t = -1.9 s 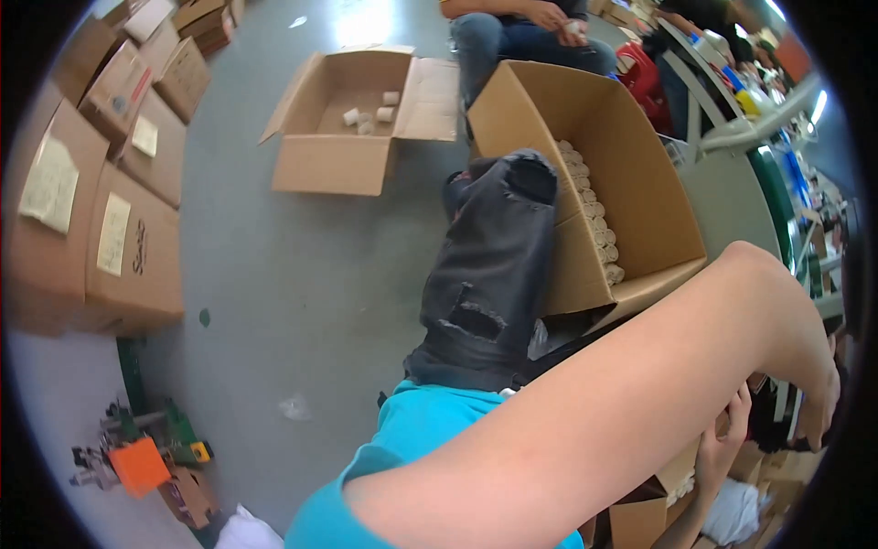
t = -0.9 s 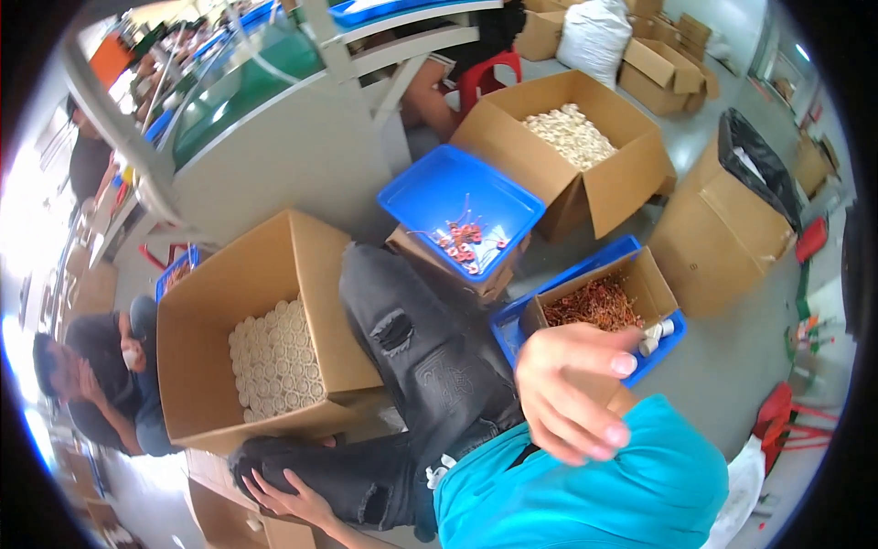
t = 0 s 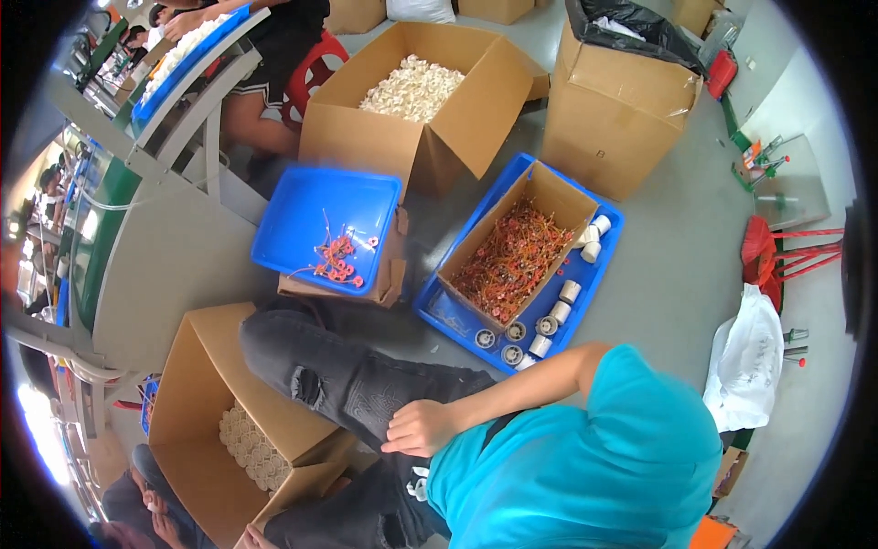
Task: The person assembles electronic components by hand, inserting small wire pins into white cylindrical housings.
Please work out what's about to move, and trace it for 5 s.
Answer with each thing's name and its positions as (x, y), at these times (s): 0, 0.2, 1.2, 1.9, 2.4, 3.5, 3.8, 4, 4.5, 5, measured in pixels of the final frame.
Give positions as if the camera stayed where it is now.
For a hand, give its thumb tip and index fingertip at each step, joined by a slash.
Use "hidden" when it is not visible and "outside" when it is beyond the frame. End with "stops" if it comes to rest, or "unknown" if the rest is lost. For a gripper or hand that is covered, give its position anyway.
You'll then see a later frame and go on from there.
cardboard box of small white plastic parts: (412, 104) (412, 104) (412, 104) (412, 104) (401, 100) (392, 97) stops
piece of cardboard flap: (468, 133) (468, 133) (468, 133) (468, 133) (478, 109) (460, 88) (455, 83) (451, 93) (451, 97) (445, 92)
left hand: (249, 525)/(248, 526) (252, 530)/(250, 532) (260, 534)/(260, 541) (262, 529)/(261, 534) (184, 450)/(167, 443) (445, 137)/(444, 131) (444, 140)/(446, 133) (447, 139)/(449, 127) (449, 140)/(453, 131) (446, 133)/(449, 134)
right hand: (399, 452)/(390, 449) (401, 450)/(390, 449) (445, 274)/(436, 264) (453, 159)/(454, 124) (452, 134)/(446, 112) (461, 122)/(457, 117) (464, 117)/(456, 109) (471, 139)/(466, 106) (472, 143)/(471, 107) (452, 156)/(458, 110)

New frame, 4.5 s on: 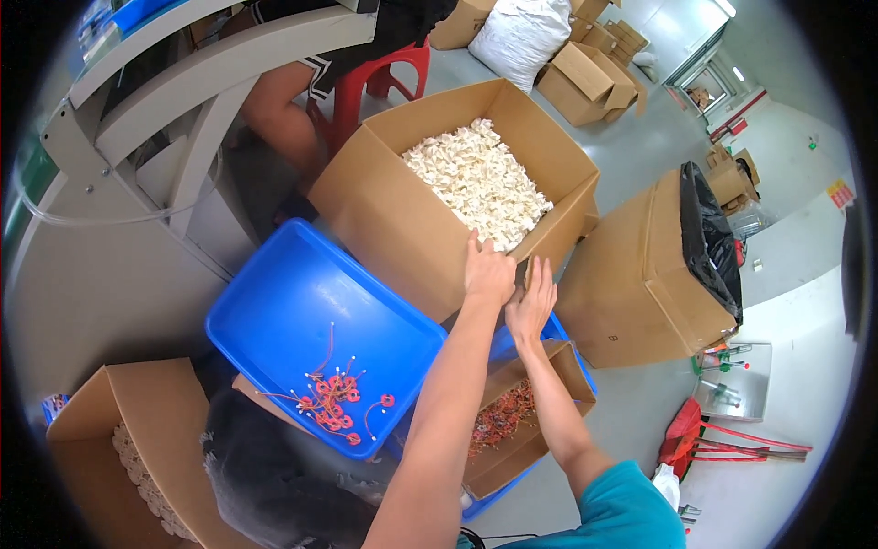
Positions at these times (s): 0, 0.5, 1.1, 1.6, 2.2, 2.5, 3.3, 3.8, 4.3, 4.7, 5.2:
cardboard box of small white plastic parts: (472, 191) (468, 190) (496, 188) (478, 185) (464, 183) (454, 188) (451, 187) (447, 190) (458, 189) (456, 192) (457, 197)
piece of cardboard flap: (547, 254) (550, 249) (566, 277) (571, 272) (566, 225) (563, 215) (539, 149) (537, 161) (601, 222) (591, 243) (566, 260)
left hand: (501, 279)/(507, 265) (502, 267)/(501, 265) (524, 263)/(530, 240) (506, 266)/(523, 236) (512, 259)/(515, 247) (513, 260)/(513, 251) (511, 258)/(520, 235) (514, 261)/(519, 245) stops
right hand: (519, 291)/(544, 257) (495, 298)/(529, 251) (536, 309)/(526, 295) (589, 289)/(584, 280) (613, 221)/(595, 221) (597, 204)/(602, 192) (554, 137)/(570, 130) (572, 159)/(578, 147) (619, 240)/(624, 236) (611, 255)/(631, 235) (553, 223)/(560, 212)

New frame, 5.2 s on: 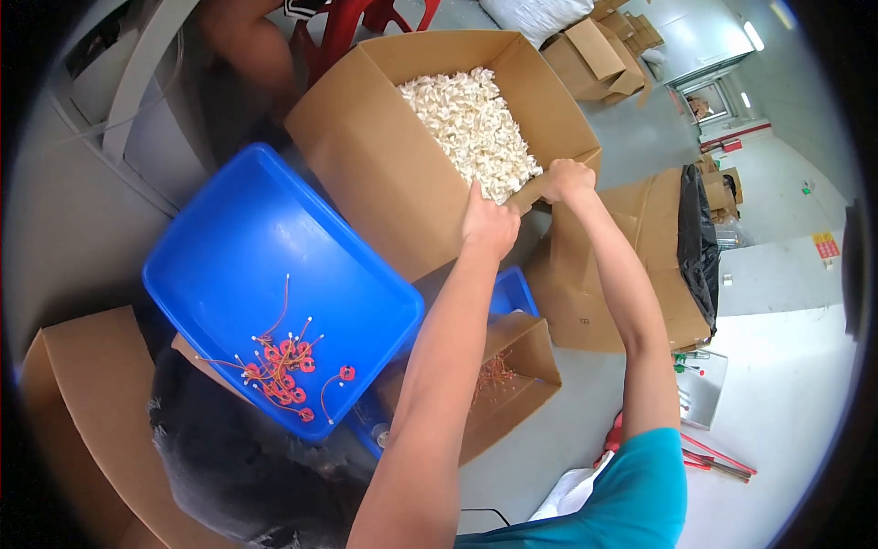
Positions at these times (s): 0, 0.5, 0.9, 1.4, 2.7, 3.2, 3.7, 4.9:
cardboard box of small white plastic parts: (454, 143) (455, 142) (460, 147) (462, 147) (467, 146) (470, 150) (465, 152) (481, 186)
piece of cardboard flap: (569, 236) (550, 262) (540, 262) (532, 262) (509, 297) (565, 315) (505, 329) (511, 414)
left hand: (502, 223)/(506, 213) (506, 228)/(504, 225) (505, 231)/(495, 230) (497, 228)/(491, 227) (496, 224)/(492, 221) (489, 220)/(487, 215) (506, 234)/(503, 207) (488, 437)/(483, 431)
right hand: (550, 192)/(559, 181) (551, 216)/(561, 228) (548, 231)/(555, 244) (535, 229)/(548, 235) (476, 284)/(481, 278) (557, 384)/(574, 352) (525, 369)/(524, 351) (547, 270)/(534, 241)

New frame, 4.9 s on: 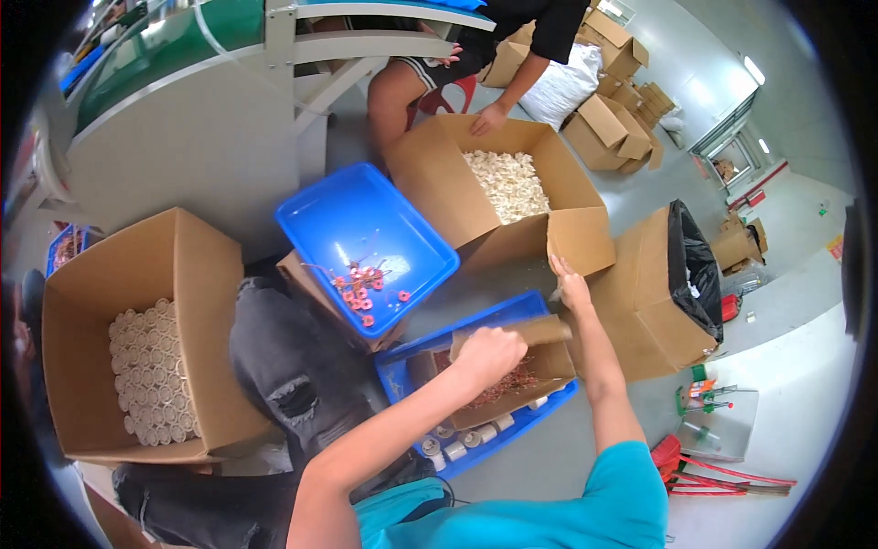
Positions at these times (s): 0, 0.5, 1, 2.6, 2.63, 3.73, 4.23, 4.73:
piece of cardboard flap: (521, 336) (356, 371) (598, 438) (447, 387) (428, 423) (423, 417) (528, 272) (350, 199)
left hand: (504, 356)/(500, 354) (331, 399)/(324, 359) (277, 372)/(271, 330) (296, 302)/(300, 280) (299, 308)/(304, 287) (314, 325)/(318, 311) (237, 334)/(242, 305) (131, 341)/(131, 324)
right hand: (561, 284)/(548, 260) (439, 366)/(415, 324) (469, 364)/(463, 345) (507, 365)/(503, 359) (509, 367)/(504, 362) (545, 358)/(552, 357) (576, 280)/(567, 274) (404, 208)/(408, 210)

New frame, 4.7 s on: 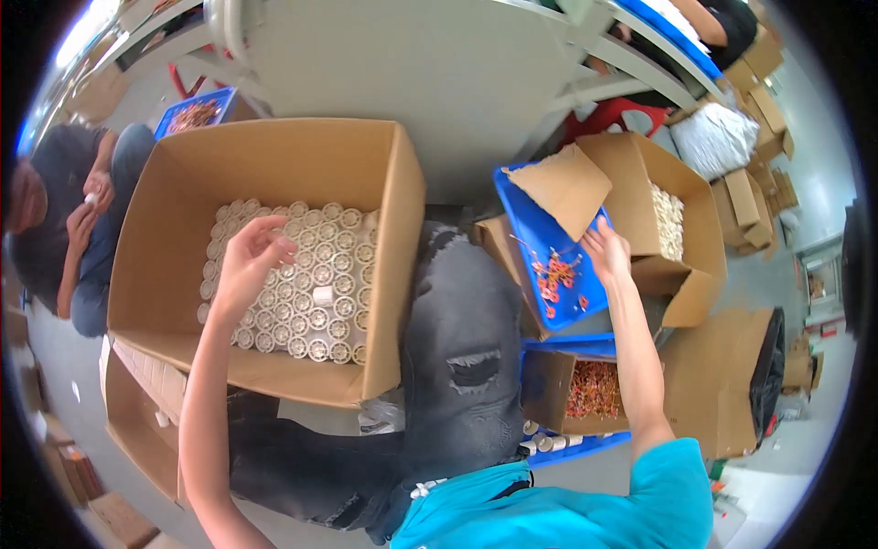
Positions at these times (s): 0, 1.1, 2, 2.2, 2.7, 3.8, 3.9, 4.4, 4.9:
white cylindrical housing: (322, 295) (323, 281) (328, 248) (330, 232) (292, 347) (228, 259) (215, 261) (223, 286) (266, 287)
wire pin with red ring: (583, 302) (583, 302) (583, 302) (583, 302) (583, 297) (339, 192) (297, 190) (294, 217) (296, 219)
left hand: (286, 240)/(289, 220) (332, 307)/(342, 294) (336, 276)/(338, 235) (301, 240)/(302, 210) (246, 319)/(274, 275) (287, 274)/(256, 197) (273, 279)/(237, 193) (262, 299)/(236, 262) (289, 306)/(272, 268)
right hand: (606, 223)/(601, 224) (479, 347)/(510, 288) (487, 328)/(511, 279) (494, 325)/(521, 279) (599, 293)/(601, 280) (367, 196)/(346, 172) (321, 195)/(299, 174) (301, 223)/(290, 207) (305, 223)/(290, 209)

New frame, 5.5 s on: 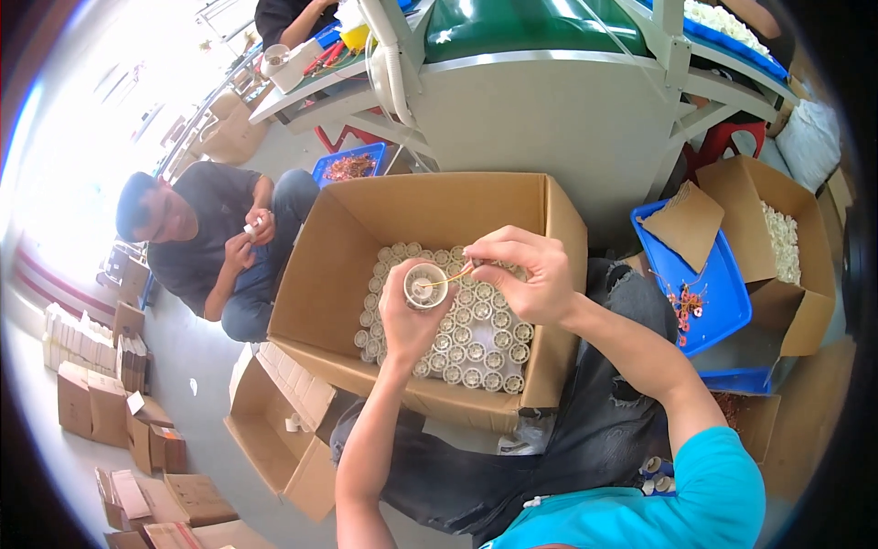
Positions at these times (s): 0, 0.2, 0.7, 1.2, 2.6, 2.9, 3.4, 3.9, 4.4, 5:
white cylindrical housing: (425, 285) (424, 283) (434, 289) (455, 297) (450, 303) (469, 294) (433, 129) hidden hidden hidden
left hand: (455, 289)/(427, 264) (452, 285)/(422, 260) (455, 292)/(430, 263) (471, 301)/(455, 271) (465, 302)/(450, 277) (482, 293)/(465, 270) (468, 136)/(432, 110) (470, 15)/outside (488, 332)/(499, 312) (500, 334)/(507, 326)
right hand: (479, 266)/(473, 247) (475, 278)/(468, 260) (466, 283)/(460, 264) (461, 306)/(452, 293) (453, 307)/(443, 300) (467, 298)/(455, 290) (483, 227)/(478, 207) (459, 296)/(448, 280) (504, 404)/(497, 401) (485, 386)/(482, 384)

